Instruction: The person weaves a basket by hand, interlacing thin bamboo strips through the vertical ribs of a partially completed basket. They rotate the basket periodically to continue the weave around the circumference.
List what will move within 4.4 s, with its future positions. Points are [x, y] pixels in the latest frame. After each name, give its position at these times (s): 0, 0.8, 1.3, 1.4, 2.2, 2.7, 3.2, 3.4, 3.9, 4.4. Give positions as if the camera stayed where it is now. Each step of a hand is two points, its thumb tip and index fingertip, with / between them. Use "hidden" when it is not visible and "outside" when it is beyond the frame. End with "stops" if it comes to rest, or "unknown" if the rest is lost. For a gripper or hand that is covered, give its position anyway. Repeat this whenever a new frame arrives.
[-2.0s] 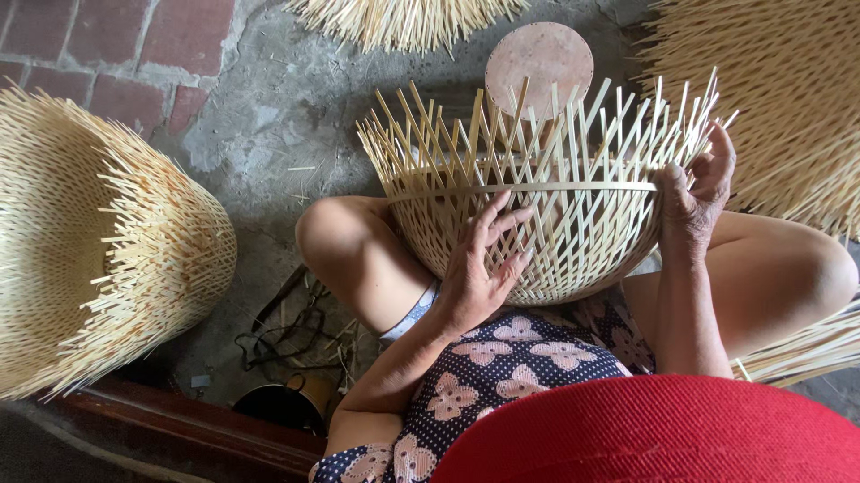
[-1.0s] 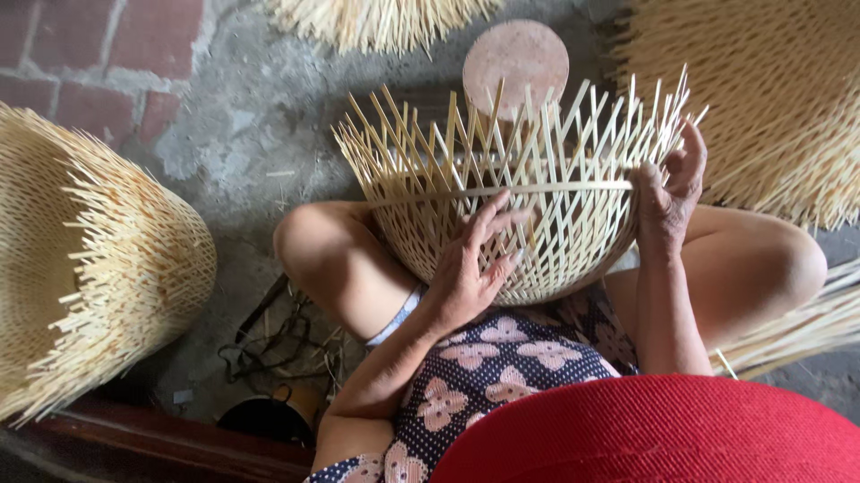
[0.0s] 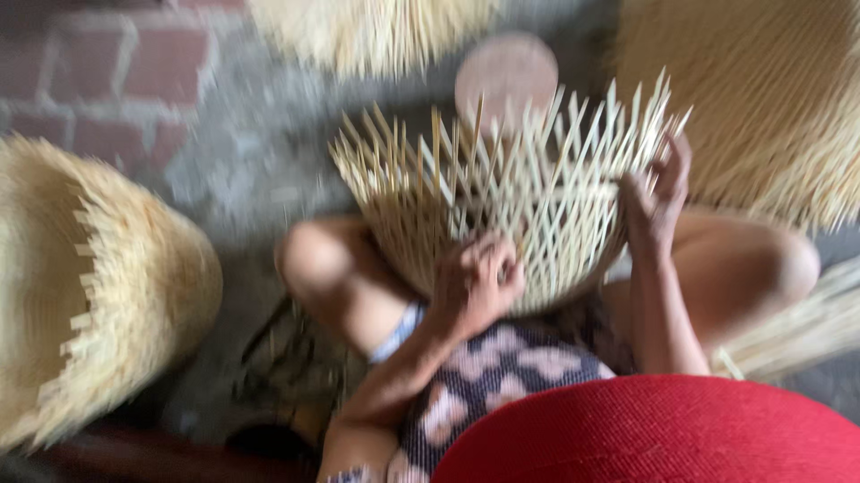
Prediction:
partially woven bamboo basket: [500, 215] [500, 213] [497, 228] [496, 232] [497, 222] [497, 218] [496, 208] [501, 209] [507, 223] [505, 213]
left hand: [511, 256]/[505, 265] [497, 250]/[488, 242] [491, 201]/[488, 165] [490, 201]/[486, 157] [510, 176]/[517, 149] [526, 184]/[521, 172] [518, 159]/[536, 147] [535, 180]/[531, 139] [532, 179]/[532, 124] [550, 184]/[553, 140]
right hand: [625, 181]/[666, 146] [656, 178]/[713, 144] [516, 189]/[527, 142] [502, 205]/[517, 158] [550, 191]/[552, 179] [542, 163]/[550, 158] [573, 176]/[573, 159] [584, 172]/[582, 160] [637, 181]/[645, 179] [577, 203]/[577, 188]

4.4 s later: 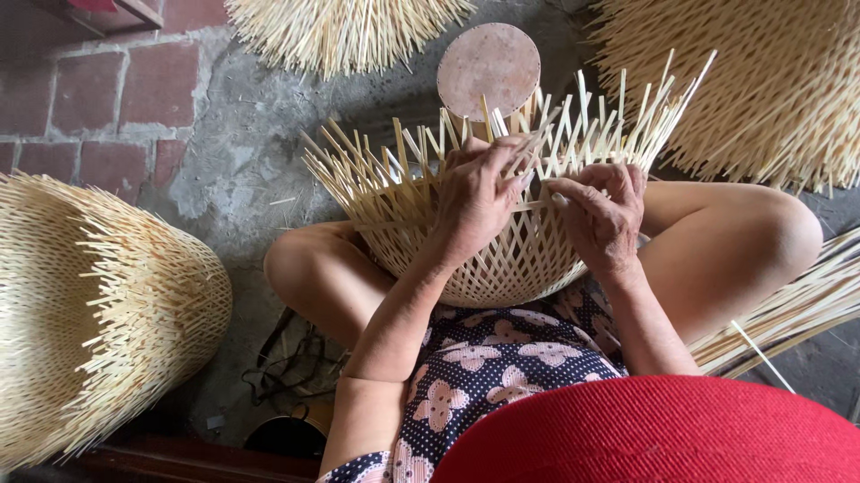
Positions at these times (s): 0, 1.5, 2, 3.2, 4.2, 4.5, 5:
partially woven bamboo basket: [486, 212] [474, 223] [475, 217] [458, 212] [484, 203] [495, 202] [483, 198]
left hand: [529, 180]/[525, 136] [428, 199]/[374, 169] [456, 214]/[433, 195] [454, 214]/[435, 203] [377, 202]/[338, 183] [391, 194]/[363, 171] [348, 210]/[312, 195]
right hand: [558, 197]/[555, 182] [578, 174]/[615, 131] [580, 191]/[636, 144] [438, 162]/[456, 148] [629, 159]/[667, 114] [656, 138]/[671, 97] [642, 151]/[674, 106]

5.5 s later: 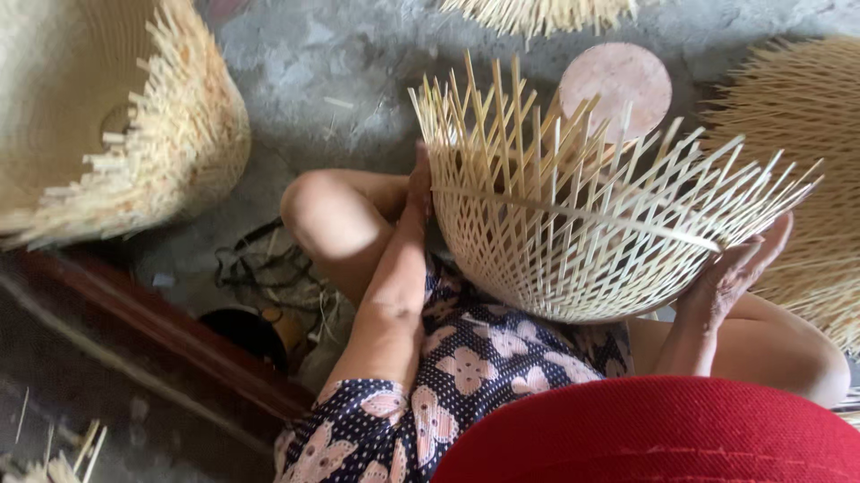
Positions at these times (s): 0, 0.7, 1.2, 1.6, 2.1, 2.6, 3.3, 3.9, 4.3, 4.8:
partially woven bamboo basket: [575, 217] [584, 219] [578, 220] [595, 215] [601, 220] [597, 214] [606, 218] [599, 219] [607, 216] [593, 222]
left hand: [417, 137]/[452, 134] [432, 124]/[439, 119] [475, 138]/[457, 114] [566, 205]/[557, 179] [573, 206]/[565, 180] [572, 210]/[562, 199] [587, 251]/[578, 255] [573, 257]/[569, 250] [581, 239]/[580, 227] [606, 188]/[609, 180]
right hand: [765, 241]/[793, 214] [751, 242]/[755, 208] [750, 244]/[738, 229] [702, 274]/[712, 278] [596, 259]/[609, 258] [596, 272]/[611, 273] [595, 276]/[614, 272] [655, 247]/[670, 242] [624, 200]/[643, 181] [627, 212]/[643, 201]

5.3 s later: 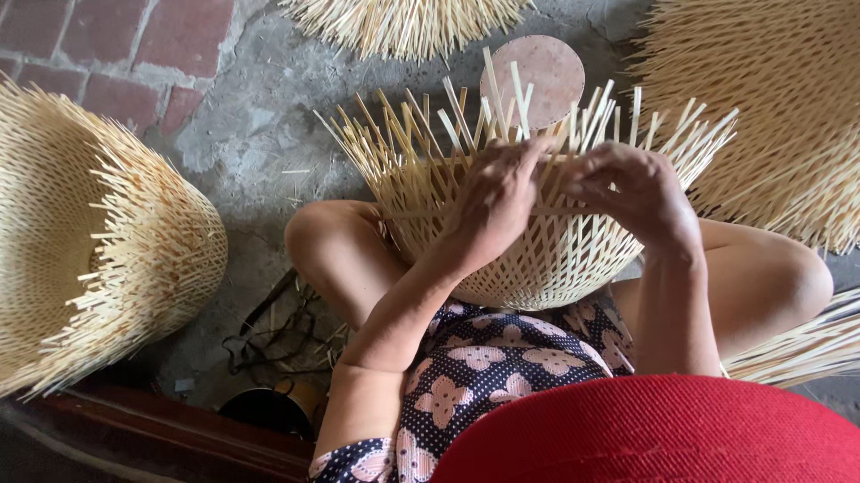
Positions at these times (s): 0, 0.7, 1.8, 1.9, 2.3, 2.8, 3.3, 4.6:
partially woven bamboo basket: [524, 209] [529, 214] [529, 226] [520, 218] [523, 214] [511, 202] [505, 210] [496, 215]
left hand: [531, 173]/[545, 142] [551, 180]/[558, 138] [568, 185]/[565, 148] [526, 181]/[513, 158] [481, 227]/[473, 220] [492, 226]/[482, 222] [475, 215]/[470, 207] [504, 193]/[497, 192]
right hand: [571, 191]/[573, 177] [605, 188]/[601, 179] [593, 207]/[598, 198] [596, 205]/[603, 200] [582, 227]/[593, 224] [529, 236]/[536, 236] [570, 229]/[574, 233] [532, 194]/[538, 191]

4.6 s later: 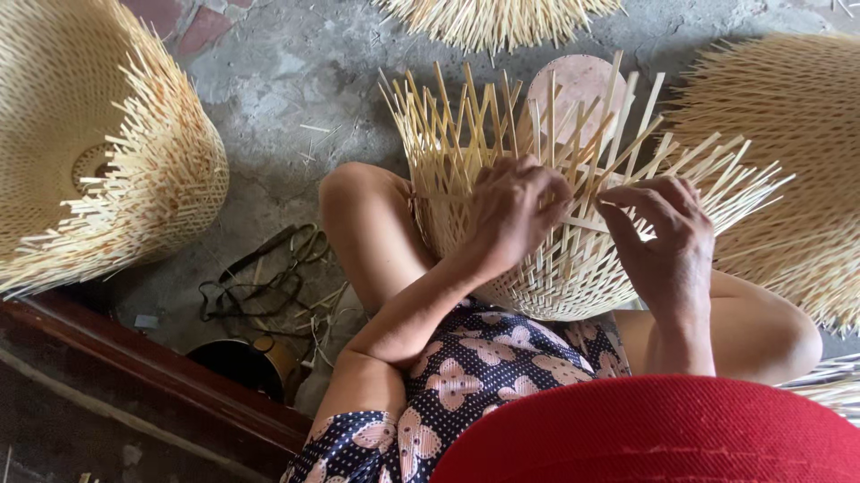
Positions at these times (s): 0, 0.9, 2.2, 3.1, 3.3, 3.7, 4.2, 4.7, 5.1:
partially woven bamboo basket: [554, 217] [565, 213] [562, 219] [570, 217] [572, 214] [575, 215] [567, 210] [564, 217] [559, 216]
left hand: [565, 199]/[559, 196] [523, 189]/[522, 170] [557, 181]/[562, 136] [574, 195]/[574, 179] [574, 185]/[580, 178] [597, 170]/[610, 133] [455, 162]/[440, 135] [459, 160]/[416, 130] [411, 153]/[394, 134]
right hand: [602, 205]/[608, 204] [572, 180]/[586, 150] [579, 200]/[584, 192] [600, 186]/[599, 174] [628, 177]/[636, 145] [627, 225]/[640, 220] [718, 236]/[755, 212] [709, 237]/[758, 207] [704, 230]/[768, 214]

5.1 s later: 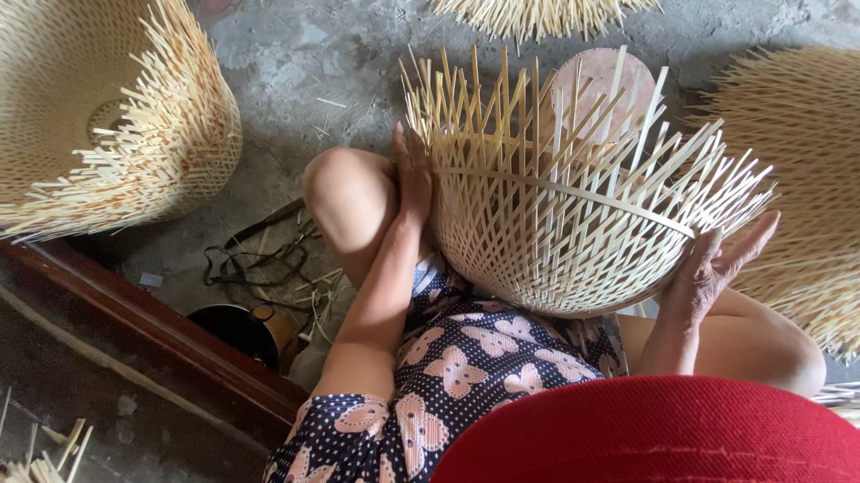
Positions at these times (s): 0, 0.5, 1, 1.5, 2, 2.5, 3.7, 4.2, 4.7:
left hand: [418, 138]/[401, 119] [422, 128]/[450, 121] [422, 125]/[438, 114] [448, 131]/[428, 100] [563, 194]/[562, 181] [584, 218]/[576, 207] [568, 185]/[565, 176] [589, 192]/[595, 166] [595, 188]/[616, 151]
right hand: [711, 230]/[779, 218] [743, 242]/[759, 206] [732, 223]/[700, 193] [745, 248]/[737, 228] [633, 209]/[641, 204] [599, 206]/[606, 190] [581, 193]/[598, 188] [601, 201]/[612, 199] [623, 212]/[632, 209]

